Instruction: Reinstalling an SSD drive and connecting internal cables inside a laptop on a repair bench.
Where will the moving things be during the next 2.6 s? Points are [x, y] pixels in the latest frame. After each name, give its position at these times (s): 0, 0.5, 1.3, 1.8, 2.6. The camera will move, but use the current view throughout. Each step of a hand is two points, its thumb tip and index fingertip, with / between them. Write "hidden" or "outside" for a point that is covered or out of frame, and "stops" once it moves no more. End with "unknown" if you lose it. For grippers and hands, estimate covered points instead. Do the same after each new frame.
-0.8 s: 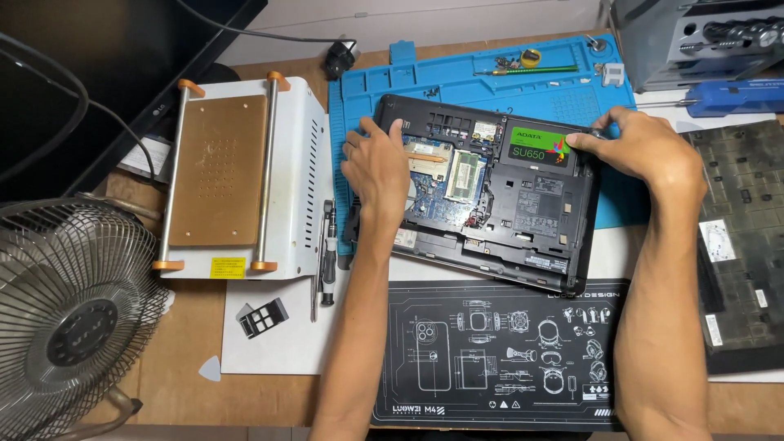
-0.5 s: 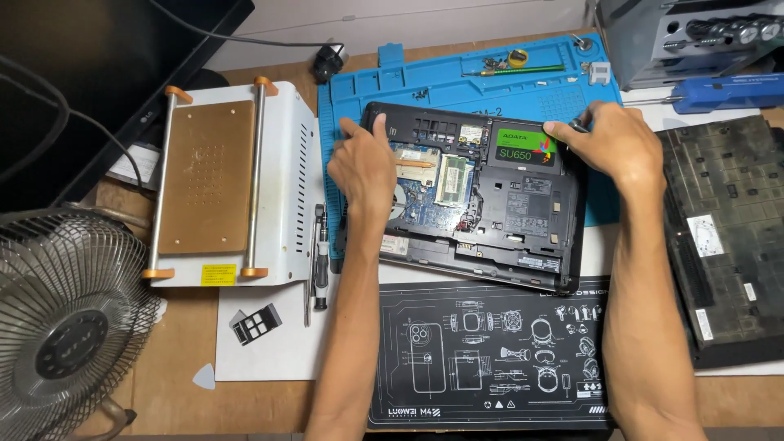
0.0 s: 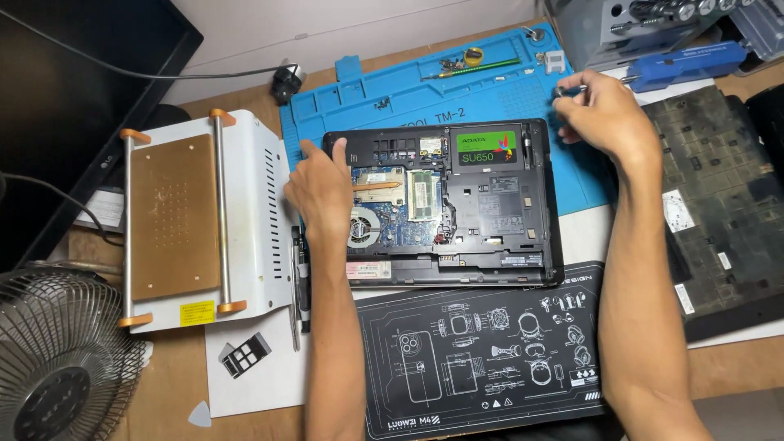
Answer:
opened black laptop with green SSD: [435, 206] [435, 206] [421, 222] [431, 224] [431, 224]
silver and black precision screwdriver: [568, 97] [550, 111] [546, 138] [543, 159] [543, 159]
left hand: [339, 140]/[311, 151] [340, 143]/[304, 144] [367, 195]/[352, 187] [313, 334]/[302, 329] [315, 337]/[300, 342]
right hand: [562, 104]/[557, 90] [565, 111]/[545, 104] [420, 166]/[416, 165] [333, 301]/[321, 302] [316, 314]/[289, 315]

